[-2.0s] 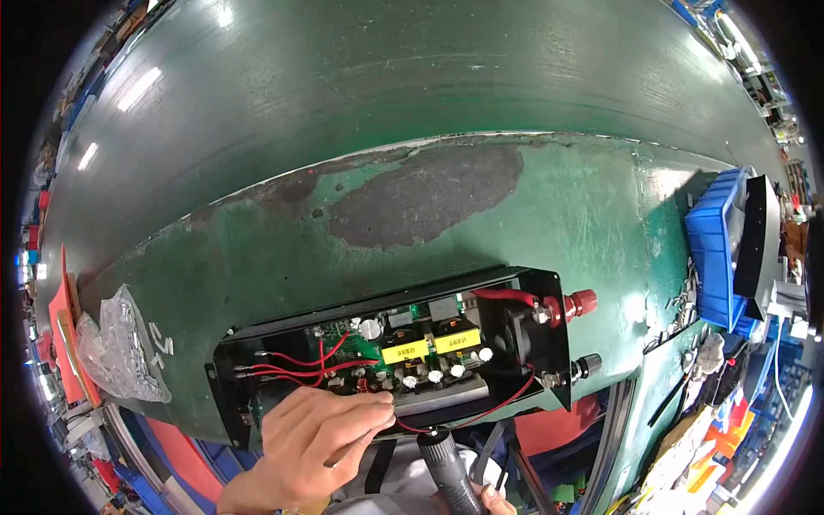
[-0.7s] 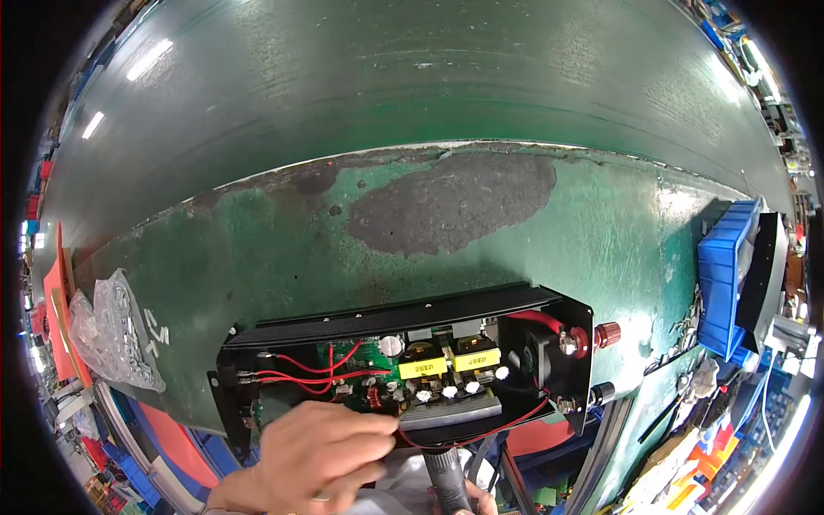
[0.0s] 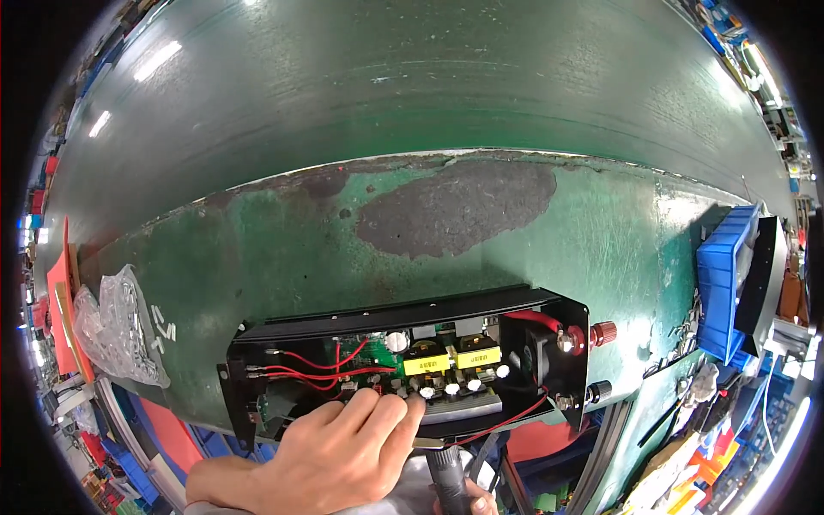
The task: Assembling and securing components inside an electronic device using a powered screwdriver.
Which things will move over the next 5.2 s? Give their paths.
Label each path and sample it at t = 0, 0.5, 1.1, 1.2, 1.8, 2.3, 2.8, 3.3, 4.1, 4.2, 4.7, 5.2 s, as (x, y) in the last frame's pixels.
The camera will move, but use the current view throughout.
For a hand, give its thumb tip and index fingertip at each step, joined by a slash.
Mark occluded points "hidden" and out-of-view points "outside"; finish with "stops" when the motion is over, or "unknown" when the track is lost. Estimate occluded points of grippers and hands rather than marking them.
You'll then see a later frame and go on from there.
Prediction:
black powered screwdriver: (449, 483) (465, 456) (460, 444) (459, 442) (453, 427) (510, 409) (567, 386) (542, 416) (536, 424) (538, 425) (559, 425) (622, 323)
metal tweezers: (422, 443) (457, 427) hidden hidden hidden hidden hidden (417, 432) (398, 414) (398, 407) (386, 368) hidden
left hand: (389, 451)/(413, 407) (397, 434)/(396, 411) (438, 421)/(420, 409) (443, 435)/(424, 415) (416, 414)/(410, 398) (417, 414)/(405, 399) (440, 436)/(425, 408) (434, 435)/(418, 433) (413, 410)/(394, 413) (412, 403)/(395, 410) (394, 370)/(383, 372) (413, 394)/(388, 385)
right hand: (456, 504)/(444, 473) (494, 479)/(461, 466) (490, 461)/(456, 448) (482, 456)/(447, 443) (475, 466)/(425, 463) (514, 491)/(491, 458) (513, 459)/(519, 428) (497, 452)/(508, 433) (496, 455)/(504, 438) (496, 456)/(503, 438) (516, 455)/(526, 434) (583, 368)/(631, 338)

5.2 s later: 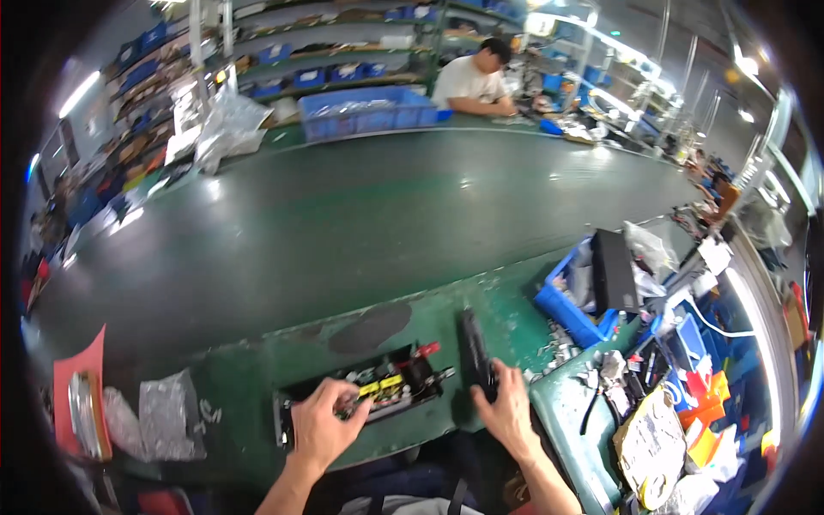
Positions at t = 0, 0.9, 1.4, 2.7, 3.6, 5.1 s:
open black inverter case with circuit board: (360, 391) (358, 345) (406, 326) (404, 342) (375, 353) (295, 255)
metal tweezers: hidden hidden (377, 287) (378, 305) hidden hidden
left hand: (362, 403)/(349, 395) (357, 314)/(340, 320) (381, 299)/(366, 317) (380, 312)/(367, 333) (362, 320)/(345, 329) (269, 259)/(274, 264)
right hand: (474, 392)/(494, 362) (446, 398)/(447, 391) (445, 397)/(445, 394) (446, 400)/(444, 394) (428, 401)/(430, 391) (423, 403)/(426, 395)

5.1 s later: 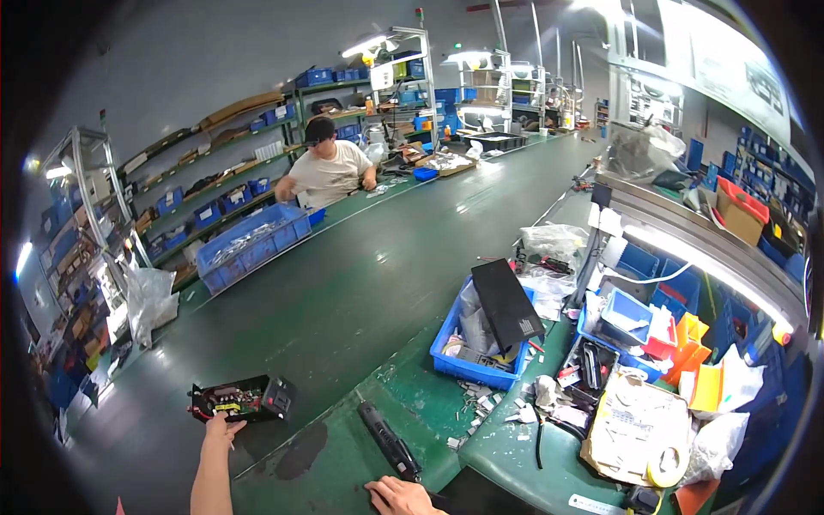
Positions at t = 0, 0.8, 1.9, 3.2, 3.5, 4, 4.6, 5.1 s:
open black inverter case with circuit board: (241, 400) (183, 431) stops
metal tweezers: hidden (298, 482) (287, 499) stops
left hand: (220, 412)/(226, 415) (305, 482)/(298, 480) outside outside outside outside outside outside
right hand: (369, 496)/(368, 489) (381, 483)/(377, 479) (374, 486)/(371, 482) (340, 498)/(344, 492) (341, 499)/(345, 492) (350, 498)/(347, 493) (376, 498)/(369, 498) (388, 502)/(382, 497)

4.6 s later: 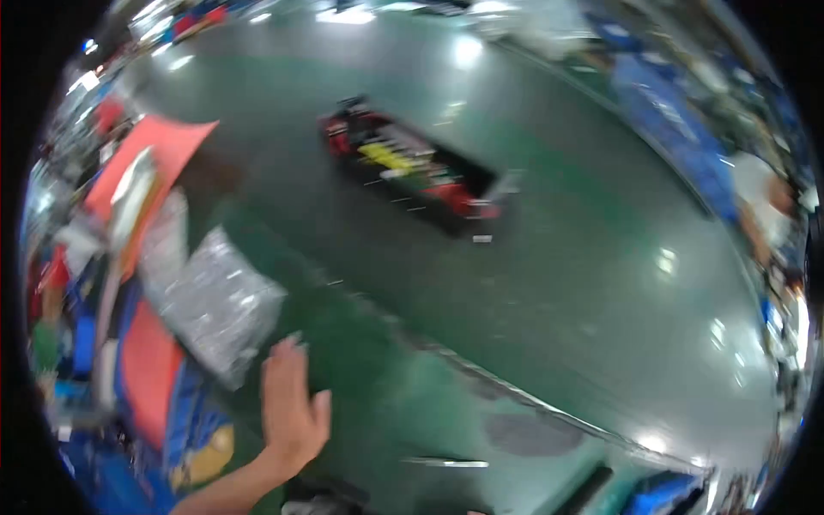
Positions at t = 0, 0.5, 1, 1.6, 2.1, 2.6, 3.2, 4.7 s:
open black inverter case with circuit board: (412, 167) (412, 167) (412, 167) (412, 167) (412, 167) (412, 167) (412, 167) (301, 123)
metal tweezers: (447, 462) (447, 462) (447, 462) (447, 462) (447, 462) (447, 462) (285, 413) hidden
left hand: (318, 398)/(296, 352) (286, 405)/(267, 374) (245, 448)/(248, 433) (238, 344)/(229, 340) (260, 409)/(254, 411) (236, 375)/(218, 364) (231, 372)/(222, 369) (312, 136)/(310, 152)
right hand: outside/(474, 513) outside/(475, 509) outside outside (334, 462)/(352, 439) (416, 474)/(426, 447) (301, 436)/(308, 420) outside

